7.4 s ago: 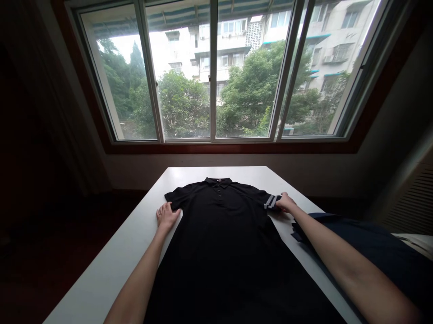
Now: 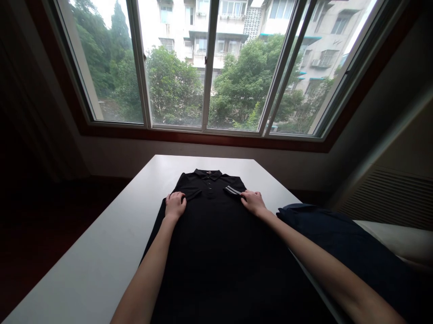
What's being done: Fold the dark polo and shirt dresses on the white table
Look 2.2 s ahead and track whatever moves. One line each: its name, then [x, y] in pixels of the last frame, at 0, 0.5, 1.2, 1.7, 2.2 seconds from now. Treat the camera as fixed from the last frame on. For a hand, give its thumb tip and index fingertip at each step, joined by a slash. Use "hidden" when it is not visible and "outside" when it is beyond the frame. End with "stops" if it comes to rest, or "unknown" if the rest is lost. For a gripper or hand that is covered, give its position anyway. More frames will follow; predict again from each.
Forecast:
left hand: [185, 198]/[186, 197] [184, 198]/[186, 197] [184, 198]/[186, 197] [171, 187]/[171, 187] [121, 202]/[122, 208]
right hand: [242, 198]/[239, 197] [235, 196]/[235, 196] [249, 196]/[252, 192] [249, 197]/[252, 193] [252, 197]/[253, 194]

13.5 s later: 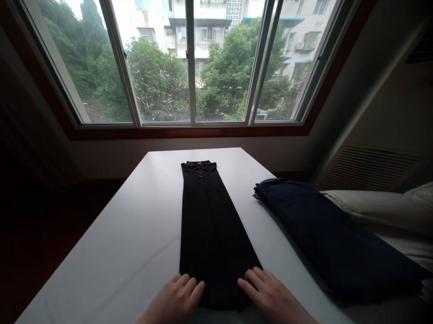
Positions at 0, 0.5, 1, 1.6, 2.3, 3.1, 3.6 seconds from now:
black polo dress with striped cuff: [211, 229] [212, 236] [212, 249] [208, 225] [207, 218] [207, 222] [205, 221]

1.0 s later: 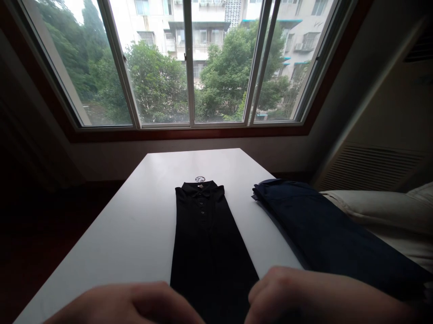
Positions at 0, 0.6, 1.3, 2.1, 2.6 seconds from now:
black polo dress with striped cuff: [208, 250] [204, 226] [205, 219] [205, 223] [202, 223]
left hand: outside [179, 183]/[186, 184] [181, 177]/[190, 173] [166, 185]/[168, 181] [156, 184]/[157, 191]
right hand: outside [204, 183]/[201, 185] [207, 176]/[203, 172] [228, 176]/[226, 175] [218, 174]/[221, 176]

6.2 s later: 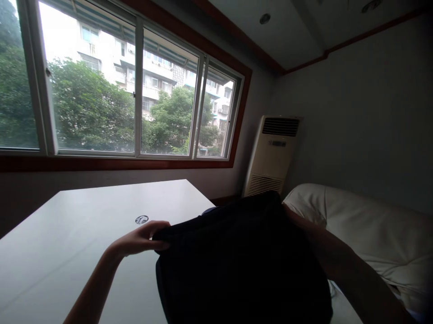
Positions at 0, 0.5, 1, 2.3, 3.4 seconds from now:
black polo dress with striped cuff: [244, 265] [235, 250] [223, 283] [234, 236] [235, 254]
left hand: [167, 245]/[169, 239] [162, 215]/[163, 198] [146, 216]/[149, 214] [219, 169]/[224, 165] [192, 232]/[191, 229]

